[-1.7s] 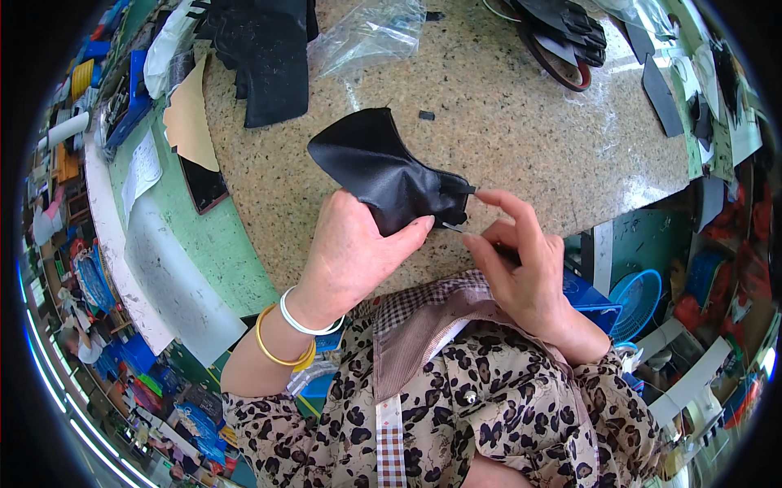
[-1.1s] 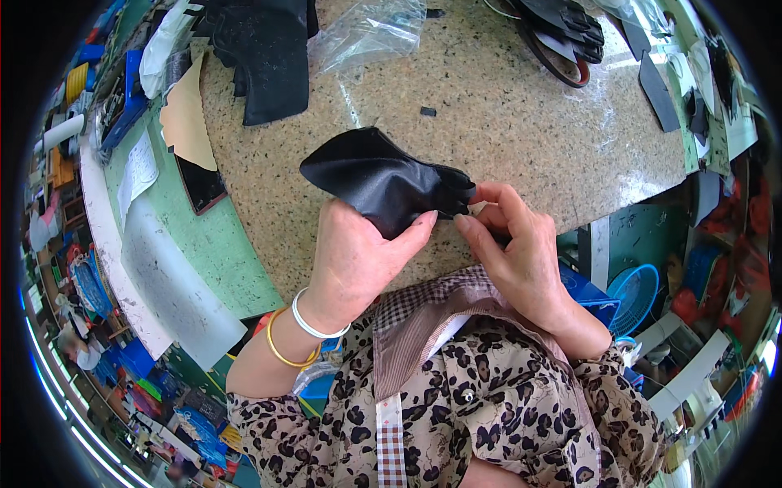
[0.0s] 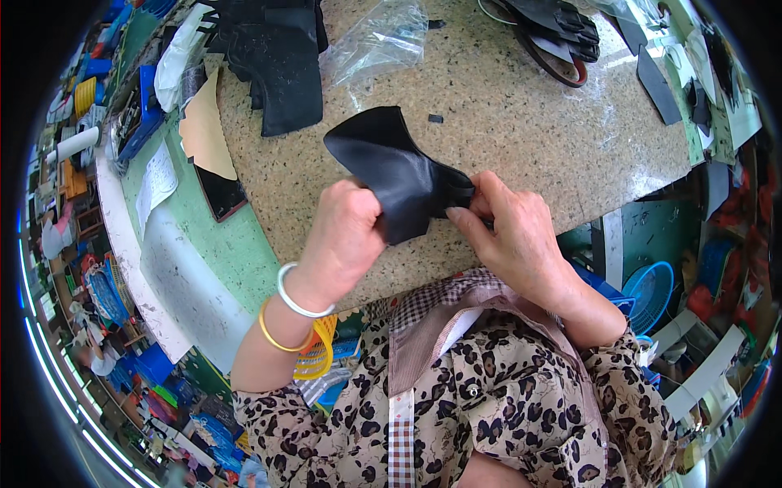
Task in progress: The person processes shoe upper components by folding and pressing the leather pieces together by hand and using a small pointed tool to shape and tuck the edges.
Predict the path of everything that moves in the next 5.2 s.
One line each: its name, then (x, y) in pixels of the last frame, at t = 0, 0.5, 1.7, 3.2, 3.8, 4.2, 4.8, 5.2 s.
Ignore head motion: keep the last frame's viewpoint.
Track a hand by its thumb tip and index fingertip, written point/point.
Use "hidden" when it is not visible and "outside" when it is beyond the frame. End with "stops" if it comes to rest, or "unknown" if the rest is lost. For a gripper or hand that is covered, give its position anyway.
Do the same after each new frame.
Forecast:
black leather shoe upper: (395, 173) (400, 166) (393, 163) (410, 145) (398, 154) (390, 154) (367, 163) (363, 148)
small pointed metal tool: (481, 217) (502, 199) (471, 236) hidden hidden (497, 172) (431, 154) (432, 145)
left hand: (402, 218)/(414, 202) (407, 220)/(411, 198) (405, 224)/(402, 183) (420, 183)/(418, 175) (399, 201)/(399, 179) (394, 197)/(395, 175) (362, 190)/(357, 167) (407, 237)/(400, 178)
right hand: (458, 214)/(476, 198) (481, 203)/(490, 184) (483, 225)/(461, 198) (464, 174)/(465, 168) (488, 186)/(476, 174) (461, 184)/(468, 149) (423, 170)/(440, 147) (425, 166)/(438, 141)

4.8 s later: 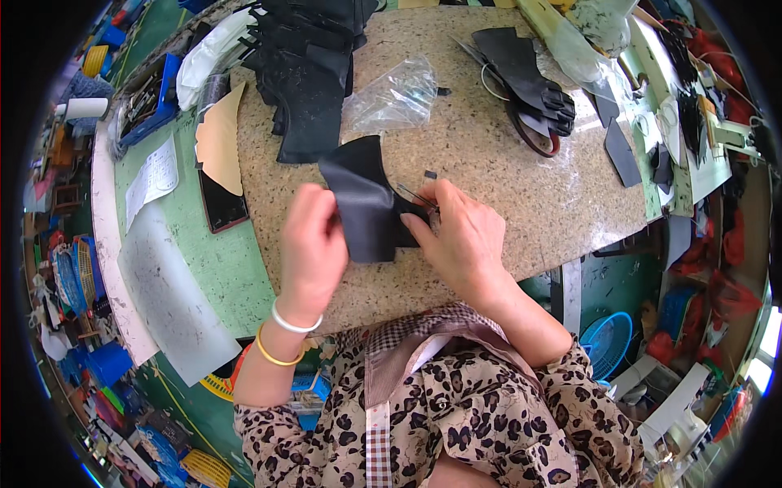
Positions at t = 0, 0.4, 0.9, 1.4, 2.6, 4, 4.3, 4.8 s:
black leather shoe upper: (369, 201) (366, 188) (537, 66) stops
black leather shoe upper: (312, 106) (312, 106) (312, 105) (262, 110) (425, 197) (429, 218) (420, 239) (391, 228)
small pointed metal tool: (422, 201) (424, 194) (612, 101) hidden hidden (470, 200) (450, 198) (492, 235)
left hand: (356, 225)/(356, 204) (391, 272)/(393, 219) (305, 92)/(262, 68) (226, 107)/(216, 84) (416, 208)/(429, 176) (422, 241)/(442, 229) (425, 279)/(444, 238) (421, 245)/(416, 239)
right hand: (413, 214)/(430, 196) (415, 211)/(429, 191) (576, 96)/(594, 90) (496, 172)/(485, 169) (452, 236)/(454, 214) (457, 226)/(448, 212) (453, 216)/(444, 210) (470, 241)/(459, 221)

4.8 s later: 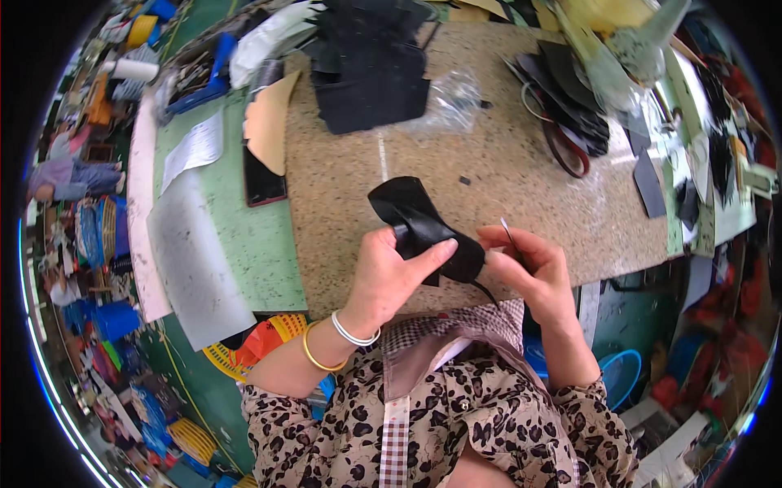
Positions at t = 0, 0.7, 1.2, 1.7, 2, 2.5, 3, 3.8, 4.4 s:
black leather shoe upper: (422, 228) (417, 239) (418, 212) (416, 213) (414, 214) (411, 215) (410, 227) (411, 213) (413, 213)
small pointed metal tool: (516, 248) (493, 245) (506, 256) (483, 246) (478, 243) (489, 262) (490, 258) (480, 278) (473, 270)
left hand: (448, 248)/(444, 243) (439, 261)/(429, 254) (446, 241)/(429, 236) (447, 250)/(428, 242) (447, 247)/(430, 243) (445, 245)/(434, 239) (443, 249)/(435, 238) (432, 245)/(424, 239) (427, 259)/(425, 242)
right hand: (494, 250)/(487, 231) (469, 255)/(478, 249) (484, 261)/(478, 243) (470, 250)/(475, 245) (470, 252)/(475, 245) (477, 262)/(480, 226) (469, 250)/(476, 234) (461, 280)/(458, 265) (461, 273)/(464, 266)

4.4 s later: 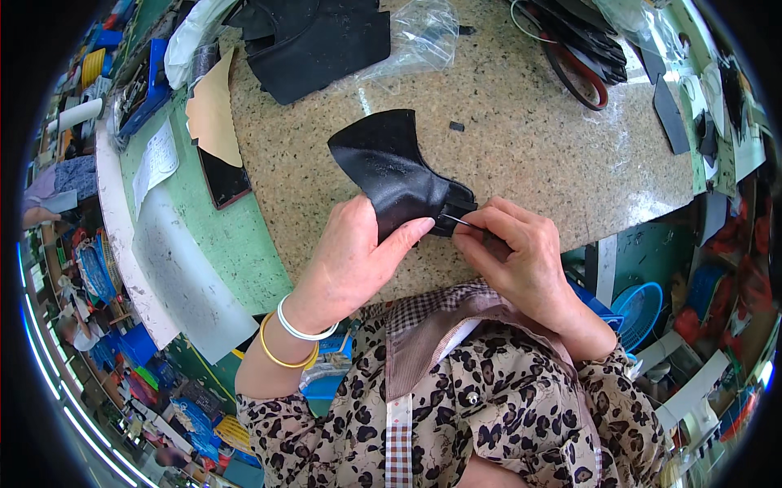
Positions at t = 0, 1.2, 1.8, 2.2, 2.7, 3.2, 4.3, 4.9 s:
black leather shoe upper: (397, 174) (404, 193) (396, 168) (394, 167) (396, 159) (394, 171) (382, 168) (371, 156)
small pointed metal tool: (480, 232) hidden hidden (515, 216) (484, 198) (480, 172) (462, 152) (462, 159)
left hand: (423, 227)/(417, 206) (394, 246)/(412, 222) (390, 222)/(405, 199) (395, 225)/(401, 183) (406, 224)/(397, 194) (402, 231)/(400, 206) (401, 196)/(403, 176) (393, 201)/(383, 163)
right hand: (466, 238)/(469, 229) (458, 224)/(470, 163) (453, 227)/(467, 163) (484, 221)/(500, 161) (457, 213)/(467, 164) (461, 188)/(461, 155) (446, 178)/(448, 144) (439, 184)/(441, 148)

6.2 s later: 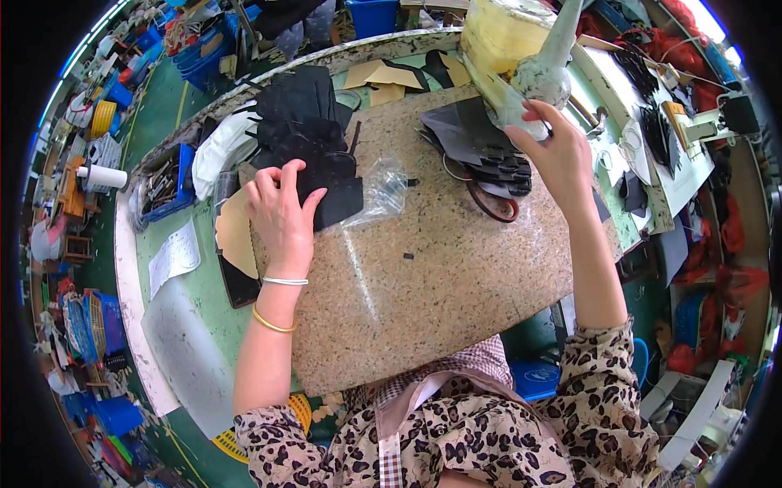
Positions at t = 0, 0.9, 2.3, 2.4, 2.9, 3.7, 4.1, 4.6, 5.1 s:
black leather shoe upper: (470, 137) (470, 137) (425, 278) (423, 274) (430, 270) (428, 262) (418, 262) (413, 267) (414, 272)
black leather shoe upper: (325, 190) (349, 262) (337, 266) stops
small pointed metal tool: hidden (547, 177) (469, 290) (466, 290) (470, 285) (486, 289) (441, 295) (438, 299) (434, 303)
left hand: (317, 191)/(298, 167) (350, 225)/(351, 211) (407, 305)/(411, 304) (409, 304)/(413, 294) (430, 299)/(432, 284) (424, 297)/(428, 270) (417, 300)/(413, 279) (392, 294)/(423, 262) (391, 278)/(414, 261)
right hand: (507, 137)/(521, 118) (525, 167)/(522, 156) (454, 298)/(462, 290) (454, 297)/(462, 289) (457, 292)/(460, 283) (465, 293)/(467, 265) (456, 299)/(439, 275) (452, 311)/(421, 286) (451, 304)/(436, 284)

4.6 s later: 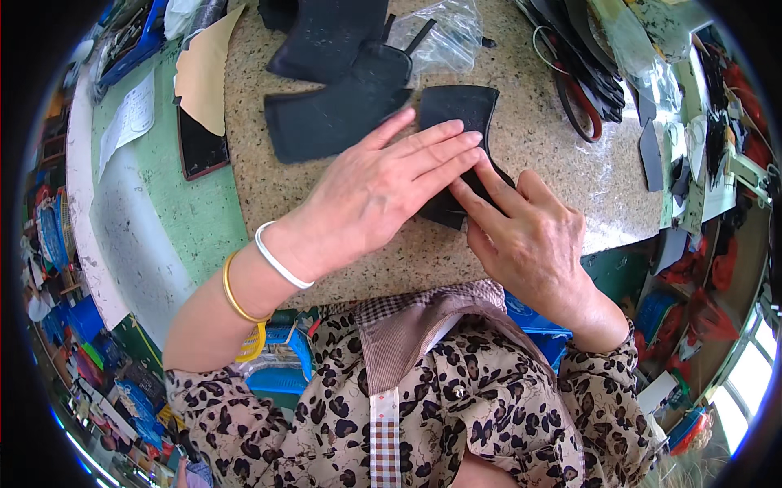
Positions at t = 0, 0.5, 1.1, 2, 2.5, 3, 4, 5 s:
black leather shoe upper: (461, 152) (460, 159) (465, 159) (495, 169) (483, 178) (536, 116) (594, 55) (594, 55)
black leather shoe upper: (348, 106) (348, 106) (348, 106) (348, 106) (348, 106) (356, 101) (377, 173) (438, 180)
small pointed metal tool: (479, 204) (472, 207) (477, 197) (443, 236) hidden hidden (413, 159) (546, 199)
left hand: (420, 181)/(477, 149) (423, 159)/(460, 145) (416, 169)/(434, 164) (434, 176)/(445, 161) (398, 230)/(456, 186) (355, 145)/(356, 92) (361, 200)/(320, 134) (377, 206)/(368, 143)
right hand: (486, 223)/(460, 180) (490, 214)/(482, 184) (493, 210)/(483, 168) (458, 234)/(471, 166) (452, 292)/(439, 235) (591, 140)/(599, 115) (406, 191)/(421, 154) (505, 188)/(498, 169)

